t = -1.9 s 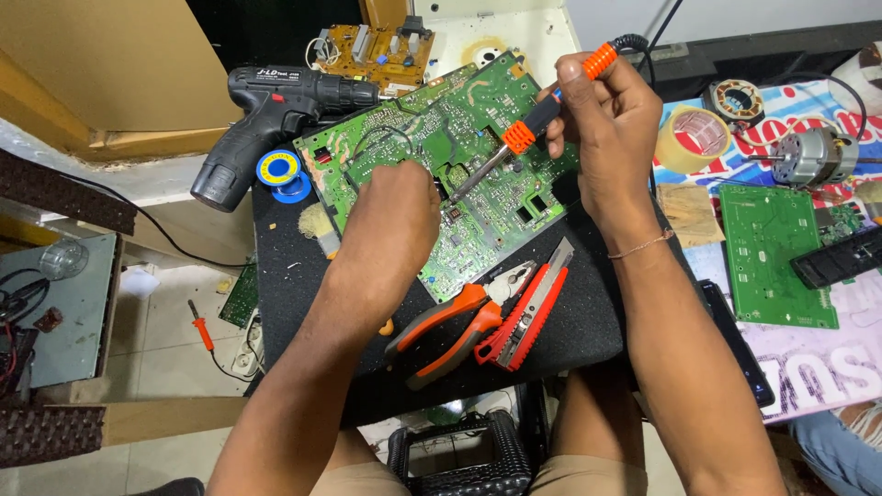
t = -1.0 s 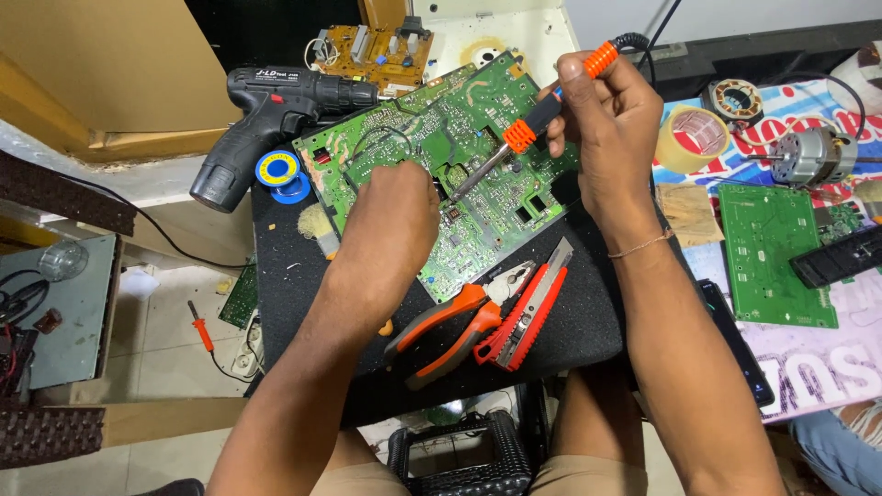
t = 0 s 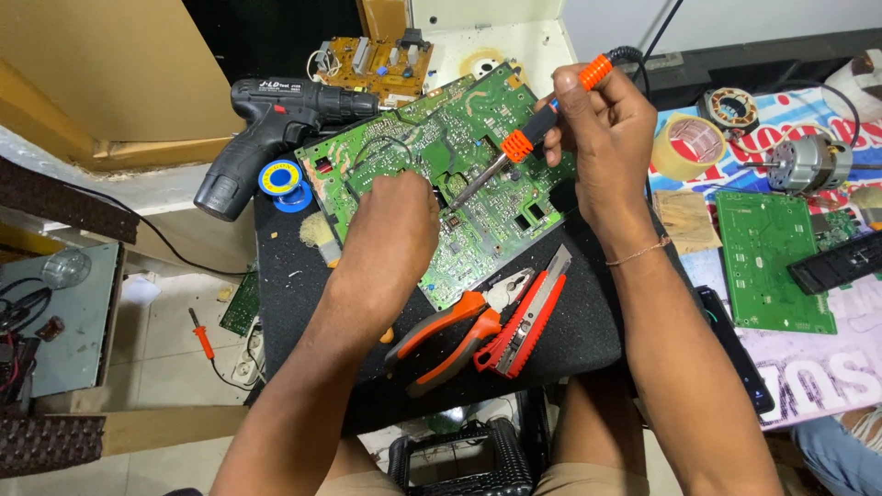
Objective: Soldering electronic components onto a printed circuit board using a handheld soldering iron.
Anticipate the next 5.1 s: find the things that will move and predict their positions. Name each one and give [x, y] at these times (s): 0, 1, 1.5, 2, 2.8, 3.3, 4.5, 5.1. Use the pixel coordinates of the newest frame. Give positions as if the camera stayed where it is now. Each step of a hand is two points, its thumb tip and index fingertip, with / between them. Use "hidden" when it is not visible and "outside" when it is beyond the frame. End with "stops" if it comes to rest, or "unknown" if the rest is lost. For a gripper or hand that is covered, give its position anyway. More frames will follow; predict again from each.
right hand: [561, 78]/[558, 82] [562, 76]/[559, 81] [562, 76]/[558, 82] [561, 77]/[560, 84] [569, 72]/[565, 79] [571, 72]/[567, 77] [577, 67]/[572, 71] [579, 67]/[573, 70]

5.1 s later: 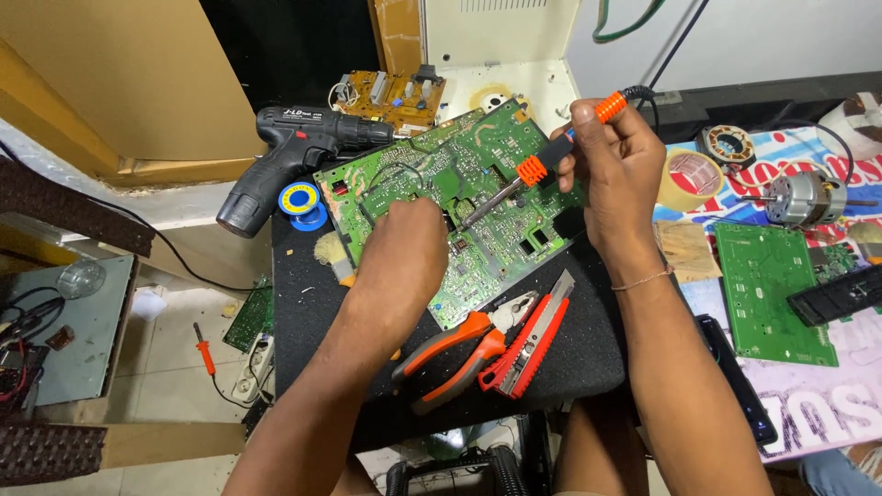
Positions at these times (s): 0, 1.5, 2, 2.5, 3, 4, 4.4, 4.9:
orange and black soldering iron: [550, 157] [550, 156] [554, 153] [558, 152] [557, 152] [559, 150] [566, 144] [596, 124]
left hand: [430, 246]/[435, 256] [438, 243]/[432, 258] [407, 216]/[408, 225] [418, 201]/[413, 210] [422, 194]/[411, 214] [431, 188]/[403, 187] [432, 188]/[403, 185] [434, 177]/[420, 185]
right hand: [581, 107]/[576, 108] [581, 106]/[578, 109] [587, 99]/[583, 103] [592, 99]/[588, 103] [592, 101]/[589, 103] [596, 98]/[592, 101] [604, 94]/[602, 96] [646, 87]/[642, 96]

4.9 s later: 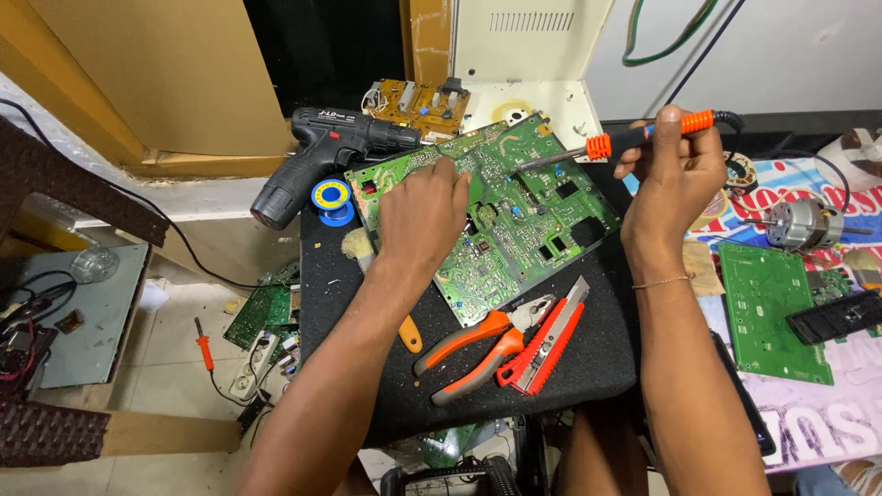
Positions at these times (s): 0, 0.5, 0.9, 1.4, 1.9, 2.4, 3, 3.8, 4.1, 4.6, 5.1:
left hand: [465, 181]/[450, 188] [477, 188]/[473, 188] stops

